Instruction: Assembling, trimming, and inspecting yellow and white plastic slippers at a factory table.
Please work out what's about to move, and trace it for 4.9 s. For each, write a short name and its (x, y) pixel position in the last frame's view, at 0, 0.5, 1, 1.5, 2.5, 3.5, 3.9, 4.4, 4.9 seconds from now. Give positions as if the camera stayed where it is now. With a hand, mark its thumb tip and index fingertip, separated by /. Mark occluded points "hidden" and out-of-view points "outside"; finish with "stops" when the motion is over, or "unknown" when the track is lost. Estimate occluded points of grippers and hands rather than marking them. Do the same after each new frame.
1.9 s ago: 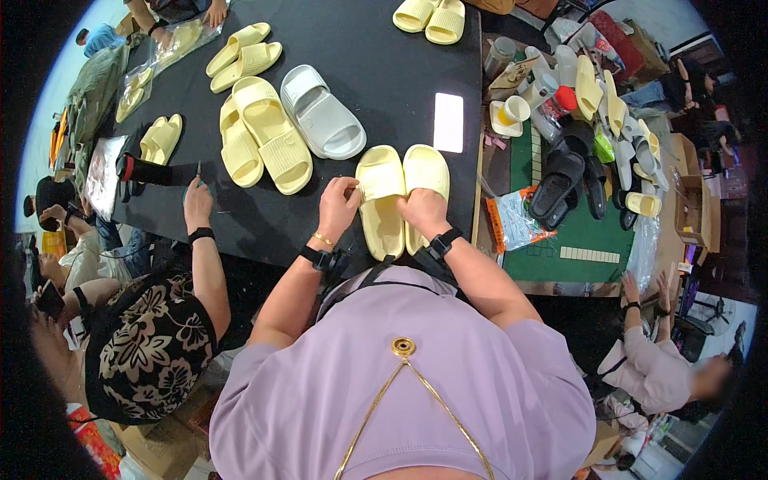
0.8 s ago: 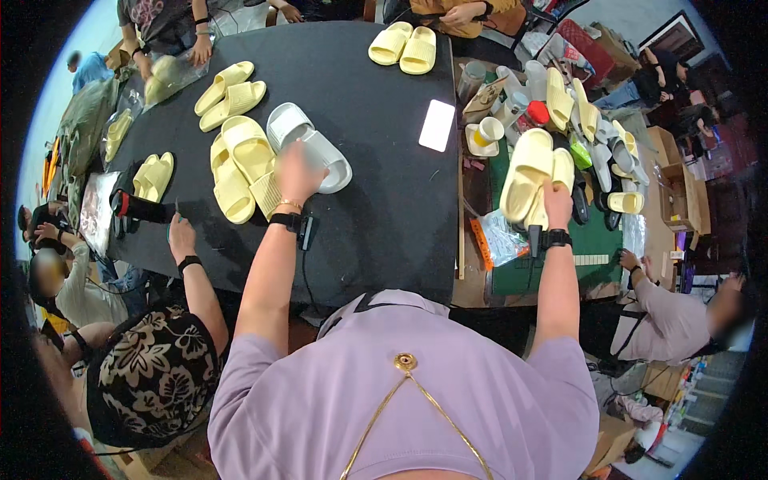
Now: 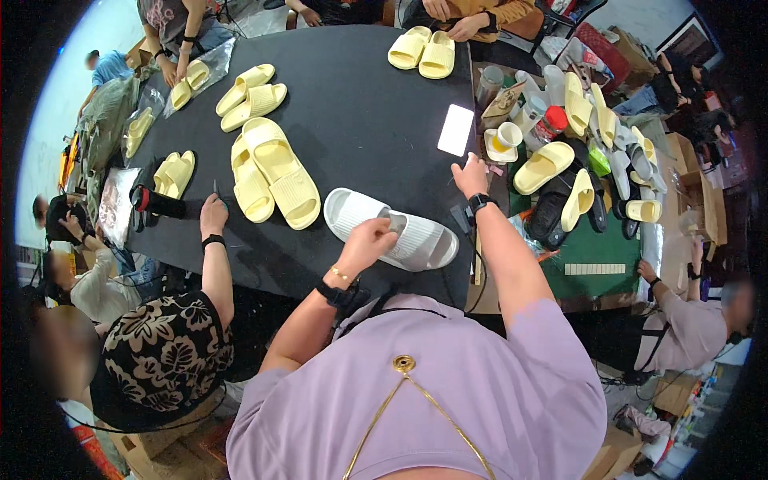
white slipper: (365, 218) (368, 220) (368, 220) (368, 220) (368, 220) (402, 193) (379, 210) (362, 239) (389, 267)
white slipper: (418, 241) (419, 242) (419, 242) (419, 242) (419, 242) (448, 226) (438, 236) (464, 273) (437, 244)
yellow slipper: (271, 154) (271, 154) (271, 154) (271, 154) (271, 154) (313, 211) (304, 225) stops
yellow slipper: (294, 196) (294, 196) (294, 196) (294, 196) (294, 196) (341, 264) (336, 280) stops
left hand: (394, 236)/(389, 225) (350, 241)/(346, 235) (352, 242)/(349, 236) (349, 242)/(346, 236) (285, 194)/(266, 180) (348, 244)/(342, 236) (336, 211)/(341, 207) (330, 203)/(332, 202) (334, 224)/(310, 212)
right hand: (454, 165)/(471, 154) (444, 137)/(475, 138) (444, 134)/(473, 136) (445, 136)/(473, 137) (478, 203)/(480, 198) (482, 235)/(476, 221) (477, 232)/(471, 218) (507, 245)/(499, 236) (465, 213)/(476, 198)

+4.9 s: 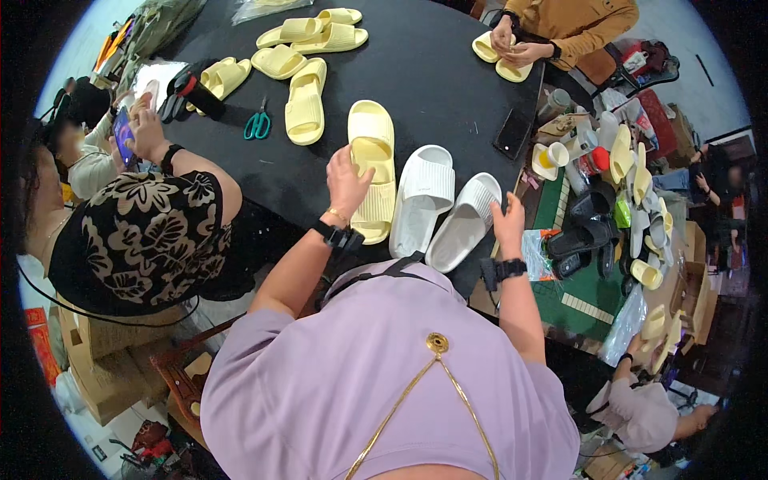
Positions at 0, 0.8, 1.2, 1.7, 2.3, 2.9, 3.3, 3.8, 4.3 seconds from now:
yellow slipper: (372, 146) (374, 134) (489, 176) (490, 203) (481, 214) (412, 177) (416, 168) (396, 167) (383, 164)
yellow slipper: (373, 209) (359, 202) (413, 237) (404, 236) (375, 190) (364, 175) (366, 167) (346, 166) (336, 169)
left hand: (371, 168)/(352, 147) (361, 172)/(359, 171) (393, 193)/(390, 188) (379, 210)/(377, 194) (320, 161)/(324, 152) (374, 159)/(350, 139) (387, 174)/(360, 163) (384, 162)/(374, 160) (385, 173)/(373, 161)
right hand: (495, 204)/(509, 194) (460, 198)/(460, 192) (446, 191)/(468, 164) (461, 204)/(467, 191) (477, 212)/(476, 201) (412, 193)/(417, 177) (405, 202)/(407, 186) (413, 208)/(411, 196) (409, 183)/(406, 179)

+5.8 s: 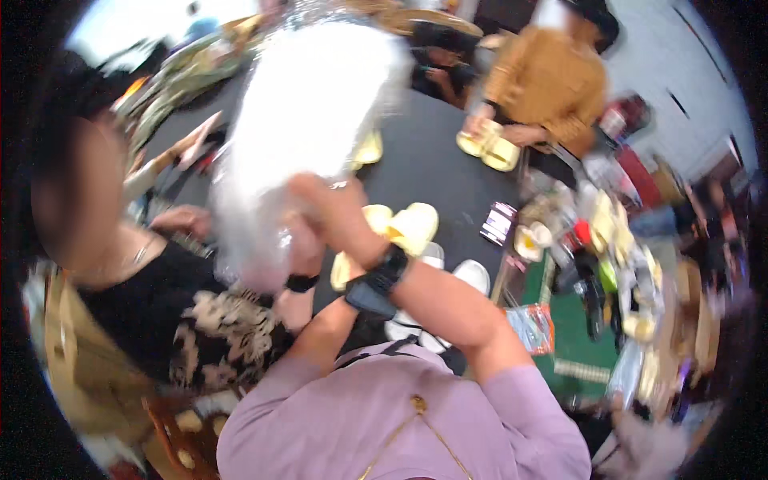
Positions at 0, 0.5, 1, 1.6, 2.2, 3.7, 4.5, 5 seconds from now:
yellow slipper: (412, 228) (393, 247) (397, 236) (391, 234) (402, 239) (392, 233) stops
yellow slipper: (364, 240) (363, 254) (358, 233) (353, 234) (365, 239) (348, 232) stops
bundle of clear plastic bags: (306, 138) (470, 171) (634, 302) (613, 358) (638, 347) hidden hidden hidden
thin plastic tag fastener: hidden hidden hidden hidden hidden hidden (516, 304) (489, 319)
left hand: (361, 241)/(353, 232) (347, 206)/(336, 199) (373, 247)/(363, 237) (367, 245)/(358, 234) (376, 255)/(369, 242) (415, 296)/(406, 293) (466, 304)/(464, 296) (480, 293)/(478, 294)
right hand: (304, 181)/(301, 171) (505, 207)/(501, 190) (636, 331)/(640, 327) (610, 380)/(609, 377) (632, 378)/(624, 368) (515, 302)/(519, 294) (525, 323)/(524, 310) (489, 334)/(487, 327)

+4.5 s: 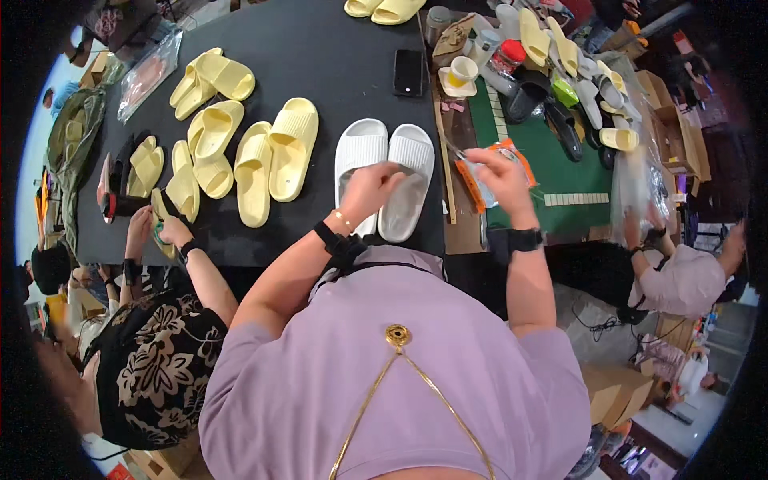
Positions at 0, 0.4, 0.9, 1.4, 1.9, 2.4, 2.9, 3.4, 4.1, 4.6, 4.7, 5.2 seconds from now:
white slipper: (360, 168) (360, 168) (360, 168) (360, 168) (360, 168) (360, 168) (357, 176) (361, 188) stops
thin plastic tag fastener: (457, 152) (441, 179) (441, 150) (368, 214) (369, 242) (369, 222) (378, 174) (393, 136) (394, 132) (384, 139) stops
left hand: (401, 178)/(397, 170) (408, 159)/(408, 161) (336, 155)/(344, 157) (349, 202)/(351, 211) (348, 244)/(344, 250) (351, 222)/(346, 230) (355, 176)/(343, 184) (348, 134)/(335, 136) (354, 125)/(351, 125) (375, 139)/(375, 137) stops
right hand: (479, 169)/(471, 155) (450, 196)/(444, 188) (448, 175)/(445, 158) (393, 225)/(387, 218) (395, 245)/(394, 244) (392, 224)/(394, 224) (407, 191)/(401, 179) (442, 135)/(448, 140) (433, 130)/(439, 124) (393, 141)/(395, 139) stops

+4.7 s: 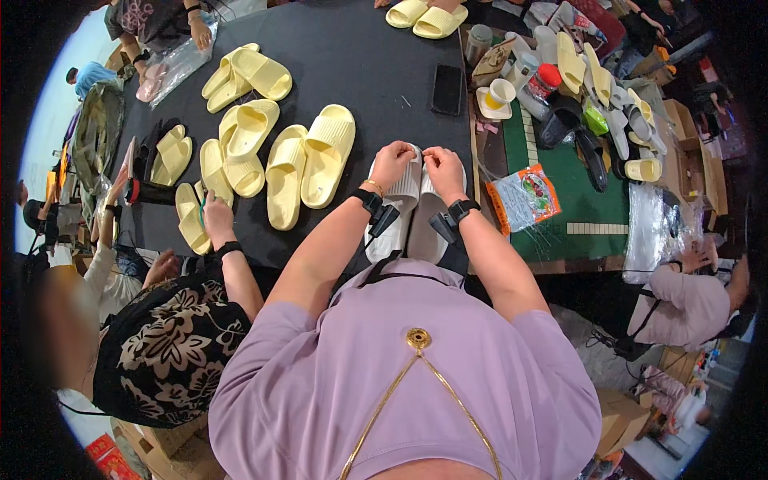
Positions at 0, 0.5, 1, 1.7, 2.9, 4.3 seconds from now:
white slipper: (396, 202) (396, 202) (396, 202) (396, 202) (392, 199) (566, 176)
white slipper: (434, 209) (434, 209) (434, 209) (434, 209) (440, 201) (590, 194)
yellow slipper: (326, 155) (326, 155) (326, 155) (326, 155) (329, 154) (367, 145)
yellow slipper: (286, 178) (286, 178) (286, 178) (286, 178) (285, 174) (330, 195)
left hand: (410, 152)/(410, 151) (410, 152)/(410, 151) (412, 152)/(409, 151) (416, 158)/(412, 156) (305, 168)/(287, 167) (350, 195)/(336, 206)
right hand: (426, 157)/(427, 154) (428, 159)/(426, 156) (428, 160)/(427, 157) (426, 160)/(426, 159) (407, 218)/(424, 223) (387, 175)/(409, 170)

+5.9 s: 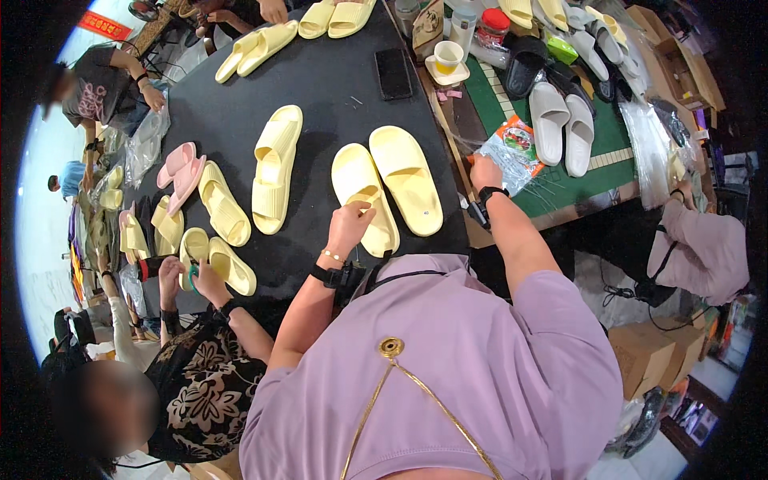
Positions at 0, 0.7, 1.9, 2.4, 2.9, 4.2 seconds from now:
yellow slipper: (406, 179) (406, 179) (406, 179) (407, 188) (403, 212) (403, 212)
yellow slipper: (364, 197) (364, 197) (364, 197) (367, 201) (372, 211) (372, 211)
thin plastic tag fastener: (470, 155) (413, 185) (397, 238) (390, 192) (379, 164) (372, 156)
left hand: (372, 210)/(366, 206) (401, 190)/(402, 194) (380, 242)/(373, 244) (378, 217)/(373, 203) (337, 174)/(331, 175) (365, 160)/(364, 157)
right hand: (478, 162)/(477, 163) (425, 184)/(428, 182) (421, 239)/(424, 239) (413, 189)/(413, 187) (424, 159)/(425, 155) (379, 159)/(380, 157)

